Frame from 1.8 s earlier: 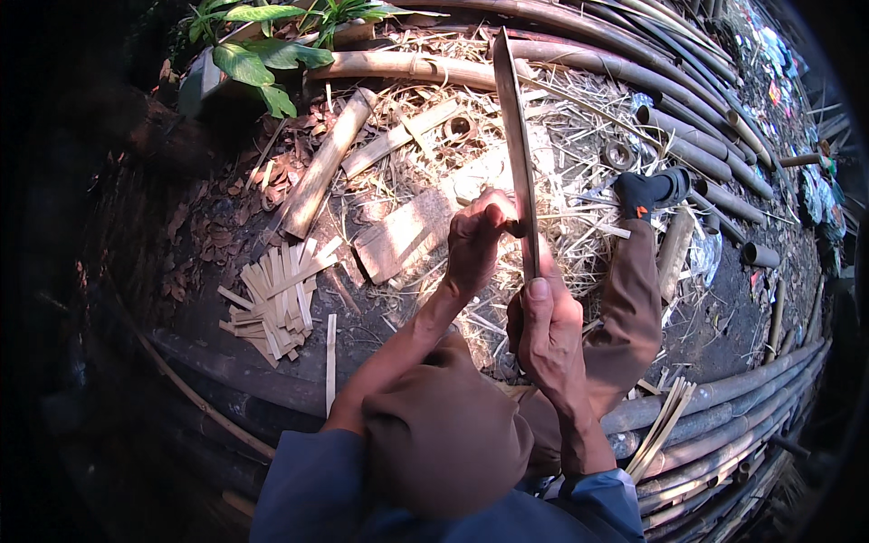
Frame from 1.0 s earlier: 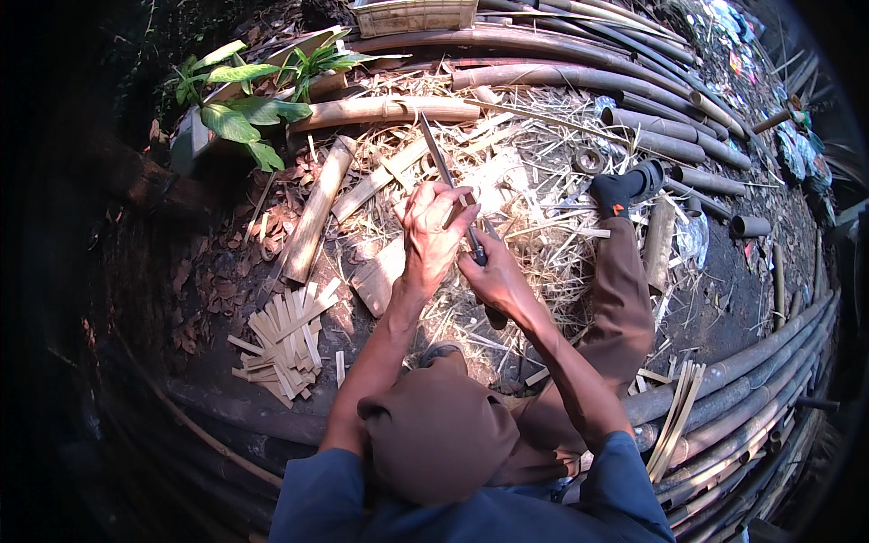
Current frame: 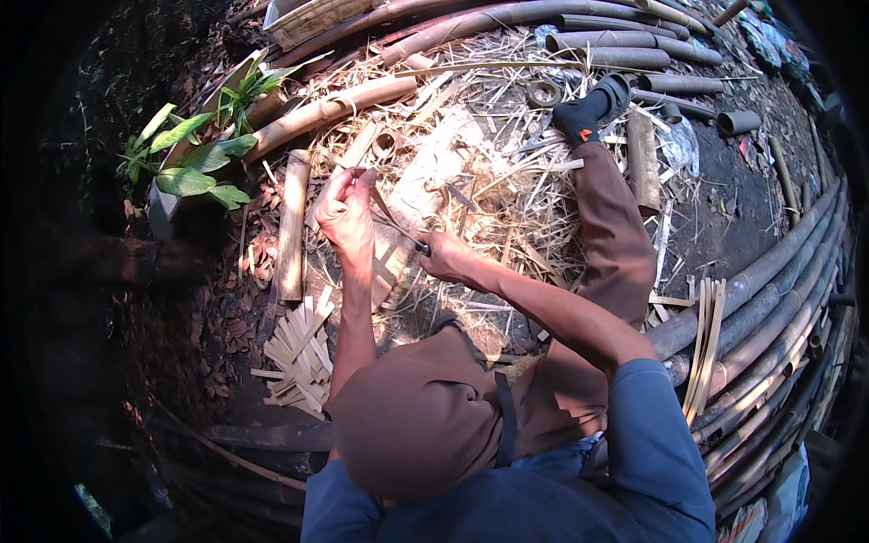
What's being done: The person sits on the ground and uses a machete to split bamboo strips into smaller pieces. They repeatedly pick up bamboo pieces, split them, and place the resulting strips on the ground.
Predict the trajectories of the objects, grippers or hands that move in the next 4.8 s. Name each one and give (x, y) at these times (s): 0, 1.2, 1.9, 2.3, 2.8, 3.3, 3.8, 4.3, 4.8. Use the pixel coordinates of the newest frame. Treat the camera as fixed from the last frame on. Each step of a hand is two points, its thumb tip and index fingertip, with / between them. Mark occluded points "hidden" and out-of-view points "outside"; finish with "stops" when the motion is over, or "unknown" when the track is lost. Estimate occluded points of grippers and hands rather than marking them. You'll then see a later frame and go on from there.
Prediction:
machete: (391, 224) (442, 264) (421, 256) (383, 250) (396, 241) (420, 242) (442, 228) (415, 229) (449, 237)
narrow bamboo strip: (382, 204) (354, 221) (360, 226) (371, 230) (375, 229) (376, 226) (376, 221) (398, 287) (418, 240)
left hand: (372, 173)/(362, 172) (283, 239)/(274, 235) (325, 229)/(337, 230) (325, 245)/(341, 246) (324, 241)/(345, 243) (335, 225)/(353, 229) (386, 228)/(384, 217) (401, 310)/(408, 289) (402, 301)/(404, 299)
right hand: (429, 257)/(431, 248) (462, 306)/(461, 275) (445, 290)/(453, 295) (410, 283)/(421, 292) (429, 285)/(439, 280) (457, 271)/(467, 280) (462, 267)/(472, 250) (466, 232)/(472, 229) (471, 244)/(484, 236)

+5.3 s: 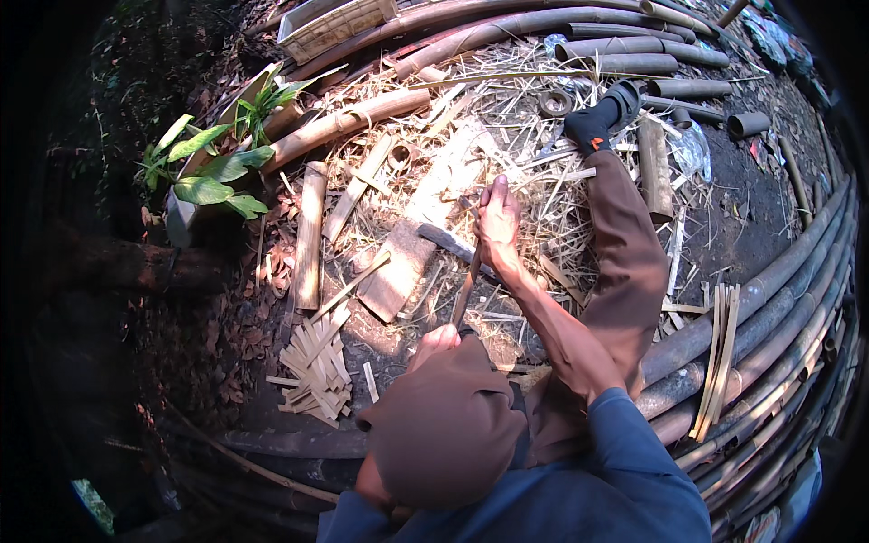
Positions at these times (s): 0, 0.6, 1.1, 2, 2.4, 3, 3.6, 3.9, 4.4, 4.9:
machete: (462, 251) (462, 251) (462, 251) (474, 256) (478, 260) (478, 256) (437, 204) (432, 217) (435, 215) (411, 202)
narrow bamboo strip: (468, 278) (459, 262) (716, 201) hidden hidden hidden hidden hidden hidden hidden
narrow bamboo strip: (350, 288) (350, 288) (350, 288) (350, 284) (347, 280) (332, 259) (382, 237) (397, 238) (402, 235) (387, 229)
left hand: (447, 331)/(458, 347) (424, 317)/(436, 334) (476, 284)/(481, 271) (329, 286)/(330, 296) (347, 287)/(340, 296) (299, 264)/(308, 254) (393, 235)/(416, 241) (408, 235)/(428, 241) (412, 233)/(431, 240) (402, 227)/(428, 233)
right hand: (499, 178)/(482, 204) (492, 180)/(475, 188) (698, 262)/(699, 249) (513, 286)/(521, 263) (523, 297)/(525, 266) (498, 302)/(509, 288) (443, 237)/(439, 256) (444, 245)/(440, 280) (444, 246)/(427, 249) (427, 263)/(417, 237)

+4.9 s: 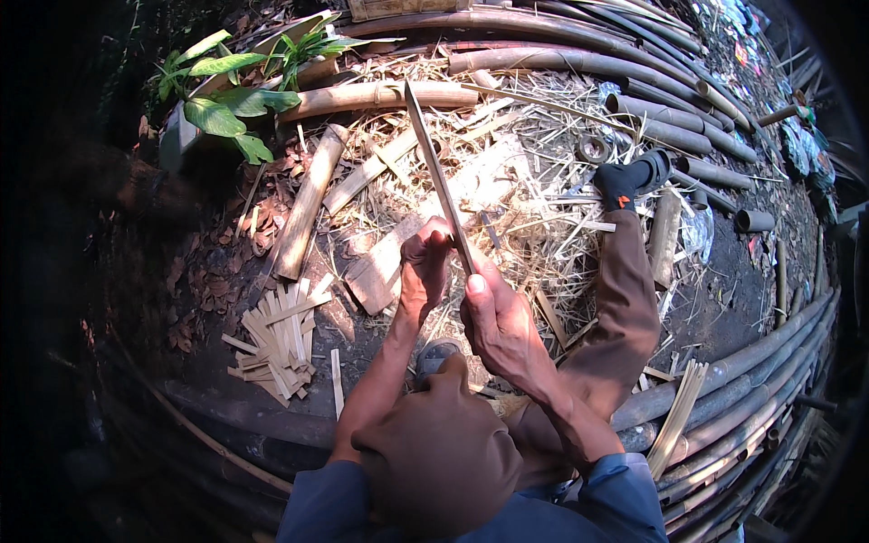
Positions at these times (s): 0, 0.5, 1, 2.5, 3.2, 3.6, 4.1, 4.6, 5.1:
machete: (448, 204) (429, 195) (437, 247) (425, 254) (423, 255) (479, 242) (436, 245) (467, 242) (466, 252)
narrow bamboo strip: (449, 238) (457, 234) (426, 281) (393, 278) (392, 275) (381, 213) (388, 233) (391, 232) (396, 232)
left hand: (444, 232)/(462, 244) (463, 230)/(481, 239) (494, 318)/(441, 244) (524, 354)/(527, 332) (519, 335)/(515, 307) (324, 168)/(332, 153) (314, 223)/(338, 222) (320, 217)/(342, 222) (333, 210)/(346, 209)
right hand: (472, 283)/(460, 249) (490, 272)/(481, 237) (482, 316)/(480, 282) (476, 308)/(482, 302) (464, 287)/(473, 277) (492, 277)/(500, 259) (424, 298)/(429, 303) (443, 287)/(445, 294) (457, 291)/(460, 305)

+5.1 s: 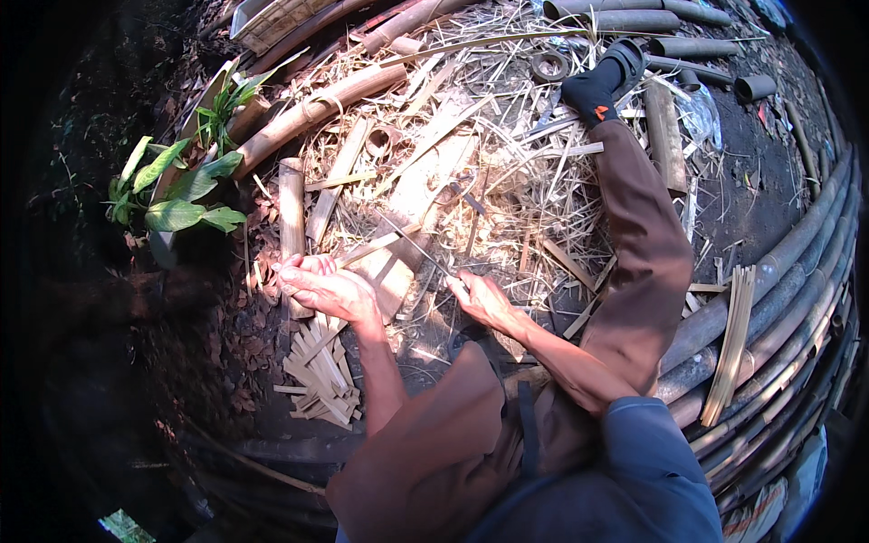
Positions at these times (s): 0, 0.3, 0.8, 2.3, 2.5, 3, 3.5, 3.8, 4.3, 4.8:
machete: (424, 254) (437, 245) (391, 297) (495, 297) stops
narrow bamboo strip: (364, 250) (333, 233) (388, 267) (406, 294) (378, 284) (374, 214) (398, 272) (409, 285) (413, 287) (439, 290)
thin bamboo strip: (434, 143) (434, 143) (434, 143) (429, 135) (421, 110) (362, 214) (392, 291) (406, 304) (411, 308) (466, 311)
left hand: (284, 267)/(300, 256) (372, 241)/(365, 227) (400, 309)/(400, 312) (416, 351)/(421, 346) (401, 328)/(408, 320) (425, 257)/(436, 236) (341, 237)/(363, 219) (329, 252)/(355, 232) (321, 244)/(354, 237) (342, 229)/(376, 218)
right hand: (457, 276)/(470, 286) (457, 273)/(469, 267) (455, 281)/(460, 271) (457, 138)/(449, 127) (437, 128)/(438, 125) (442, 255)/(441, 246) (462, 307)/(448, 281) (466, 316)/(453, 287) (477, 321)/(480, 328) (522, 333)/(522, 333)

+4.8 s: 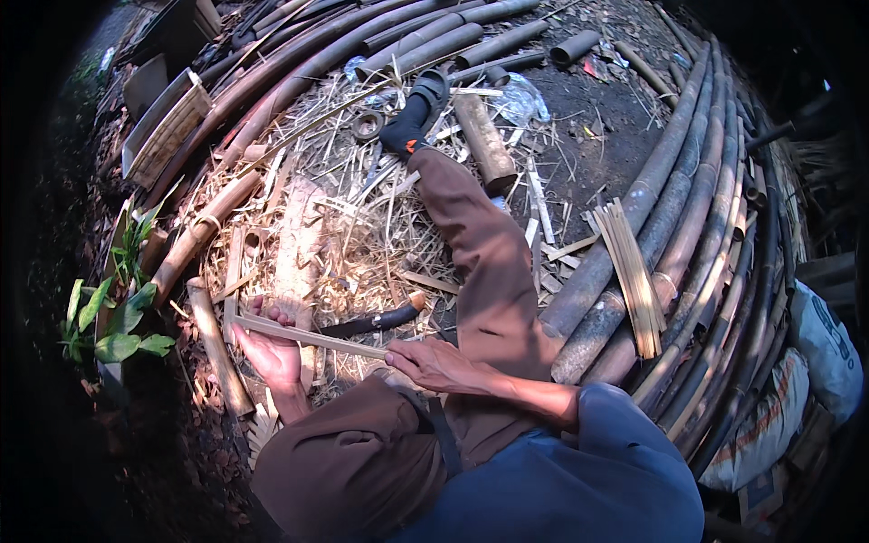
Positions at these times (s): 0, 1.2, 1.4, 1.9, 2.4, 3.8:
machete: (369, 323) (359, 324) (367, 327) (372, 338) (347, 311) (282, 322)
wide bamboo slat: (234, 278) (234, 278) (234, 278) (238, 290) (240, 338) (242, 325)
left hand: (237, 314)/(260, 299) (270, 340)/(264, 334) (252, 336)/(239, 326) (261, 336)/(245, 325) (287, 399)/(263, 387) (251, 307)/(223, 298)
right hand: (396, 351)/(403, 353) (404, 330)/(397, 308) (414, 327)/(401, 306) (421, 345)/(416, 317) (380, 342)/(397, 334) (338, 358)/(341, 344)

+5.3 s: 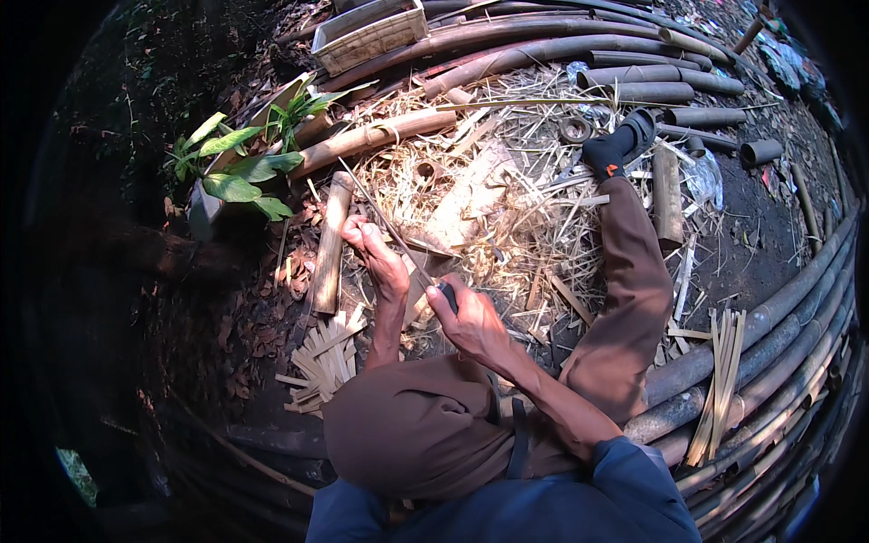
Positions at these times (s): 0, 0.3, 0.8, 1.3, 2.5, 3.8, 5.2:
machete: (405, 247) (394, 251) (401, 261) (410, 251) (438, 282) (495, 272) (427, 220)
wide bamboo slat: (405, 242) (403, 247) (416, 251) (416, 241) (389, 234) (400, 219) (426, 237)
left hand: (361, 224)/(364, 219) (359, 241)/(360, 229) (260, 262)/(241, 202) (389, 131)/(390, 91) (327, 218)/(332, 211) (317, 205)/(343, 191) (436, 235)/(434, 224)
right hand: (432, 297)/(441, 296) (424, 302)/(435, 297) (439, 313)/(448, 302) (440, 296)/(450, 295) (468, 322)/(478, 322) (499, 297)/(496, 317) (461, 262)/(453, 247)

